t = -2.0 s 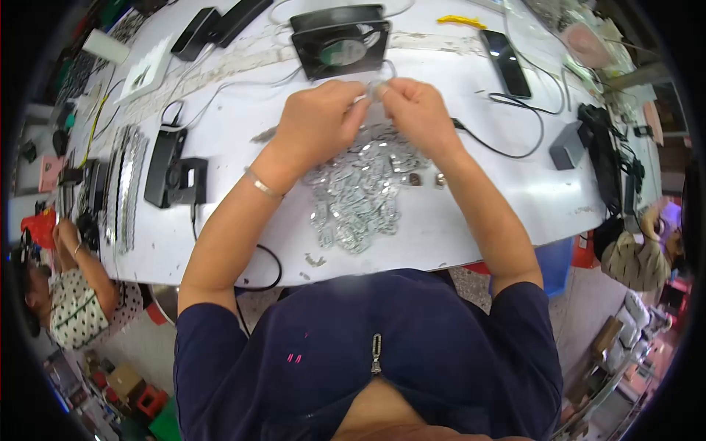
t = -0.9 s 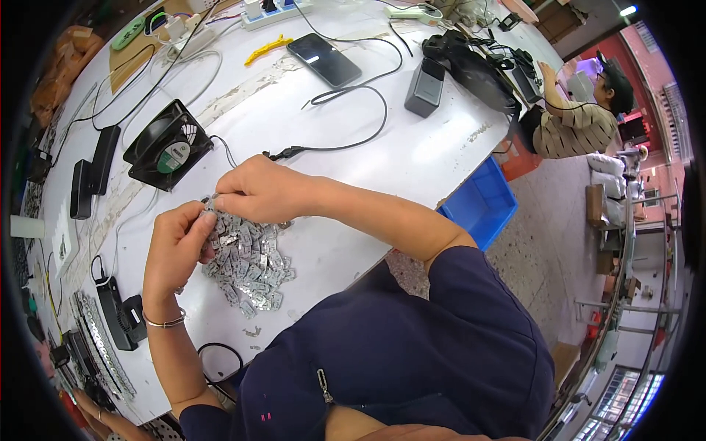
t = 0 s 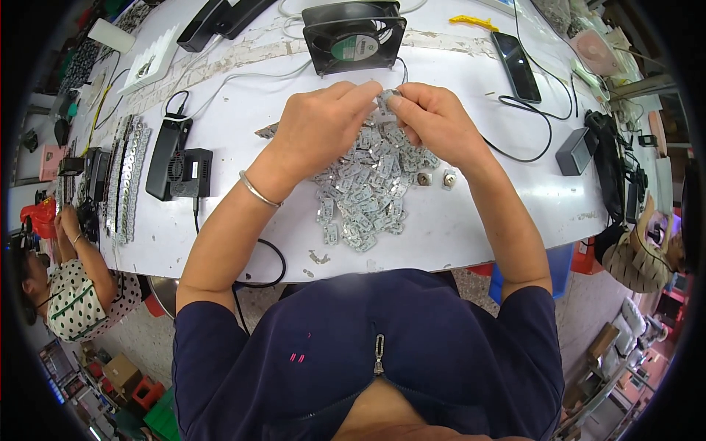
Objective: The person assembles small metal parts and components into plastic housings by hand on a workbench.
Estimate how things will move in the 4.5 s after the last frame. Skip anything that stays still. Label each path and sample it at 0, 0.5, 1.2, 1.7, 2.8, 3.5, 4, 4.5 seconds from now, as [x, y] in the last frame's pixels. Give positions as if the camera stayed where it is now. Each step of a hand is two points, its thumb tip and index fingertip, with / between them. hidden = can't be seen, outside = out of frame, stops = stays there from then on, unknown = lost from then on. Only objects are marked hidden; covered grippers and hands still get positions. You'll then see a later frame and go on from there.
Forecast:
silver circuit board strip: [271, 130] [266, 131] [375, 135] [367, 130] [272, 122] [265, 131] [261, 136] hidden
coin cell battery: [392, 96] [378, 66] [410, 123] [383, 124] [389, 91] [376, 69] [387, 90] [397, 111]
small silver circuit board: [385, 101] [371, 71] hidden hidden hidden hidden hidden hidden
small silver circuit board: hidden hidden hidden hidden [382, 98] [369, 72] [354, 81] hidden
left hand: [367, 107]/[377, 89] [359, 91]/[357, 68] [387, 147]/[397, 113] [383, 150]/[397, 107] [363, 103]/[373, 84] [356, 89]/[353, 69] [345, 95]/[342, 79] [380, 114]/[382, 99]
right hand: [390, 101]/[403, 123] [377, 71]/[381, 88] [410, 126]/[411, 140] [385, 132]/[394, 147] [386, 98]/[396, 120] [372, 73]/[370, 86] [355, 79]/[363, 93] [398, 119]/[404, 137]

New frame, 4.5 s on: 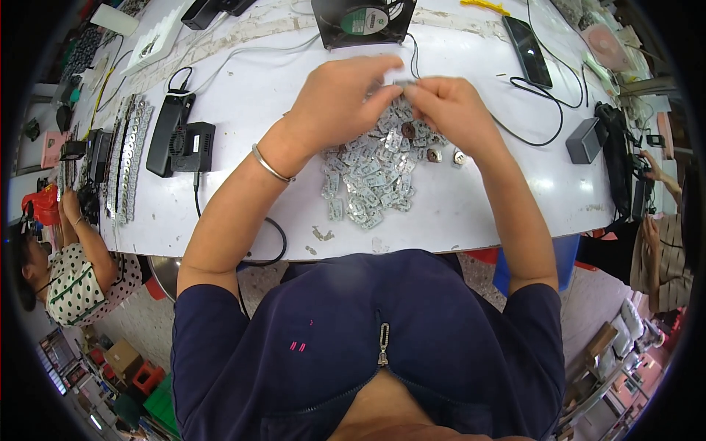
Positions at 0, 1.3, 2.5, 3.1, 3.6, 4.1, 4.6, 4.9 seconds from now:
coin cell battery: [406, 85] [403, 71] [388, 51] [398, 82] [406, 111] hidden hidden hidden
small silver circuit board: hidden [396, 79] [381, 56] hidden hidden hidden hidden hidden
left hand: [388, 86]/[390, 72] [374, 90]/[378, 93] [366, 68]/[366, 56] [404, 129]/[422, 92] [395, 140]/[414, 92] [393, 122]/[378, 116] [393, 126]/[377, 137] [386, 116]/[384, 125]
right hand: [406, 93]/[413, 111] [400, 78]/[405, 102] [385, 56]/[390, 78] [411, 108]/[406, 109] [400, 109]/[409, 125] [410, 108]/[423, 123] [412, 118]/[423, 130] [415, 97]/[418, 121]

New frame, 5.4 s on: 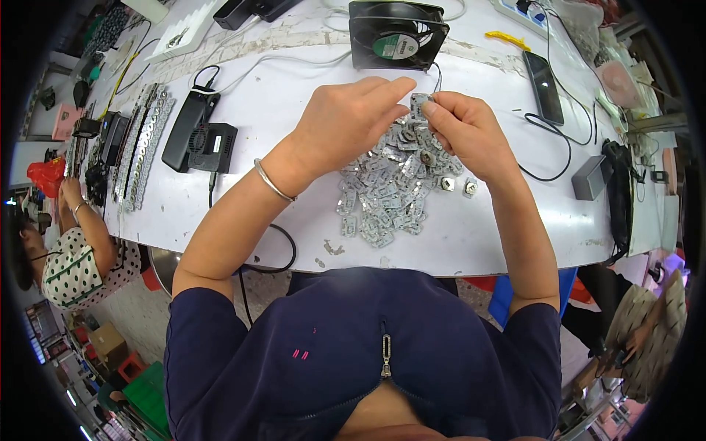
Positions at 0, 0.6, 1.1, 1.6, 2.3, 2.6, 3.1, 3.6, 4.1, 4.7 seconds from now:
coin cell battery: hidden hidden [421, 99] [420, 125] [416, 117] [423, 113] hidden hidden hidden [400, 89]
small silver circuit board: [419, 107] [405, 72] hidden hidden hidden hidden hidden hidden hidden hidden
small silver circuit board: hidden hidden hidden hidden hidden [415, 119] [414, 104] [407, 87] [381, 62] hidden
left hand: [396, 112]/[409, 90] [389, 82]/[390, 65] [412, 112]/[417, 97] [405, 146]/[434, 101] [422, 147]/[442, 104] [403, 130]/[395, 138] [397, 101]/[409, 91] [390, 88]/[399, 76] [373, 77]/[370, 59] [382, 109]/[381, 99]
right hand: [425, 106]/[431, 128] [412, 74]/[420, 92] [424, 111]/[424, 125] [422, 134]/[420, 141] [415, 124]/[412, 127] [421, 118]/[419, 131] [421, 104]/[420, 119] [411, 91]/[419, 108] [389, 63]/[396, 80] [401, 97]/[407, 118]

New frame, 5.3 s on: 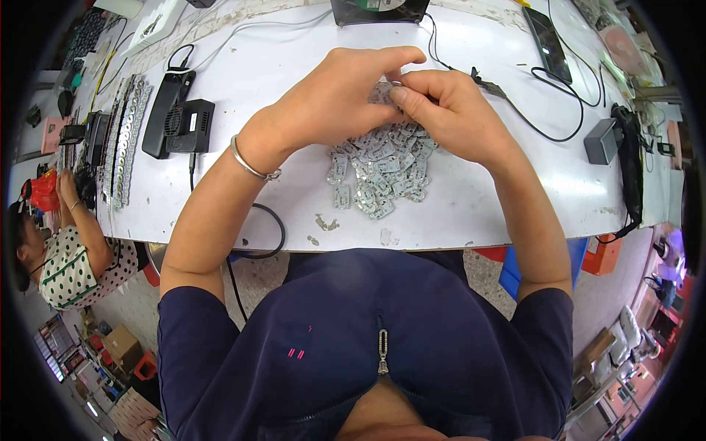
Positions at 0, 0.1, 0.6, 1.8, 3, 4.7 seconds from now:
silver circuit board strip: [382, 94] [381, 90] [382, 76] hidden [378, 81] hidden
coin cell battery: [396, 88] [394, 87] [414, 62] hidden [402, 75] hidden
small silver circuit board: hidden hidden [403, 71] [362, 11] hidden hidden
left hand: [393, 108]/[427, 57] [395, 107]/[429, 57] [393, 84]/[379, 101] [352, 21]/[351, 4] [399, 110]/[425, 24] [350, 21]/[356, 5]
right hand: [398, 96]/[400, 110] [398, 93]/[402, 108] [410, 70]/[411, 90] [367, 9]/[374, 26] [404, 82]/[399, 93] [383, 30]/[397, 48]

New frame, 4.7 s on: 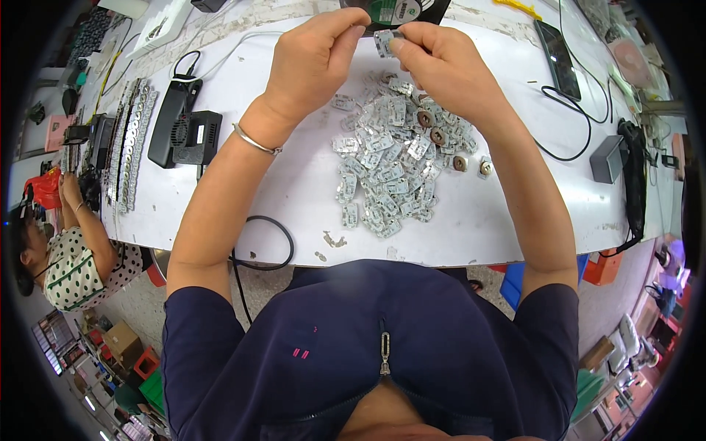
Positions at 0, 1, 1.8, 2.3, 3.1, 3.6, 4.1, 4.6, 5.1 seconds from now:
coin cell battery: hidden hidden hidden [448, 92] [434, 81] [426, 58] [428, 70] [429, 83] [431, 94]
small silver circuit board: [385, 43] [387, 41] [397, 30] hidden hidden hidden hidden hidden hidden
small silver circuit board: hidden hidden hidden hidden [425, 83] [416, 63] [406, 54] [385, 17] hidden
left hand: [363, 36]/[370, 20] [367, 46]/[377, 27] [387, 49]/[379, 31] [409, 100]/[443, 72] [418, 91]/[407, 99] [388, 59]/[401, 67] [384, 57]/[393, 41] [369, 34]/[367, 17] [406, 94]/[415, 82]
right hand: [396, 46]/[409, 65] [395, 41]/[406, 61] [400, 33]/[404, 56] [453, 96]/[448, 106] [429, 90]/[434, 109] [421, 69]/[429, 91] [413, 56]/[426, 81] [389, 21]/[392, 39] [437, 98]/[443, 115]

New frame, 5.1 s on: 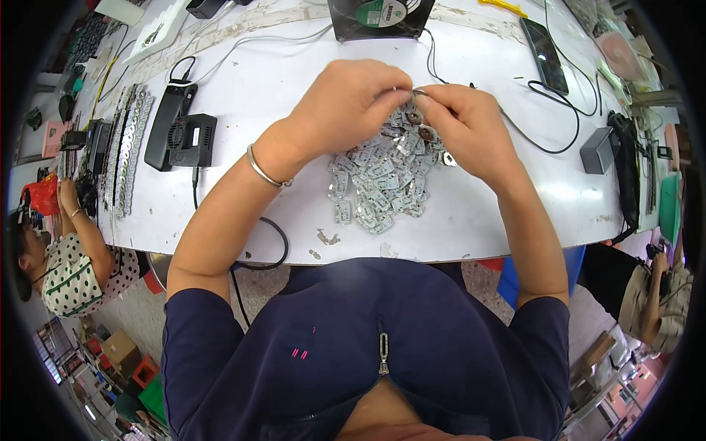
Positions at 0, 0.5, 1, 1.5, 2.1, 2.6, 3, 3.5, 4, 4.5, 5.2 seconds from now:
silver circuit board strip: [135, 155] [135, 155] [135, 155] [135, 155] [135, 155] [135, 155] [135, 155] [135, 133] [41, 190] [415, 131] [386, 128]
coin cell battery: [419, 93] [406, 97] [413, 70] [405, 54] hidden hidden hidden hidden hidden [425, 109] [411, 121]
small silver circuit board: hidden hidden [403, 76] [397, 62] hidden hidden hidden hidden hidden hidden hidden
left hand: [396, 93]/[404, 81] [371, 108]/[436, 56] [378, 81]/[403, 50] [379, 62]/[388, 43] [418, 84]/[412, 77] [194, 76]/[191, 61] [152, 128]/[148, 124] [161, 115]/[151, 112] [152, 81]/[166, 40] [364, 135]/[388, 109] [371, 133]/[386, 111]
right hand: [426, 96]/[432, 113] [411, 100]/[410, 114] [411, 75]/[418, 100] [402, 57]/[410, 83] [438, 76]/[442, 100] [533, 120]/[521, 113] [524, 119]/[512, 114] [518, 120]/[507, 114] [473, 128]/[459, 127] [429, 116]/[418, 132] [408, 126]/[416, 145]

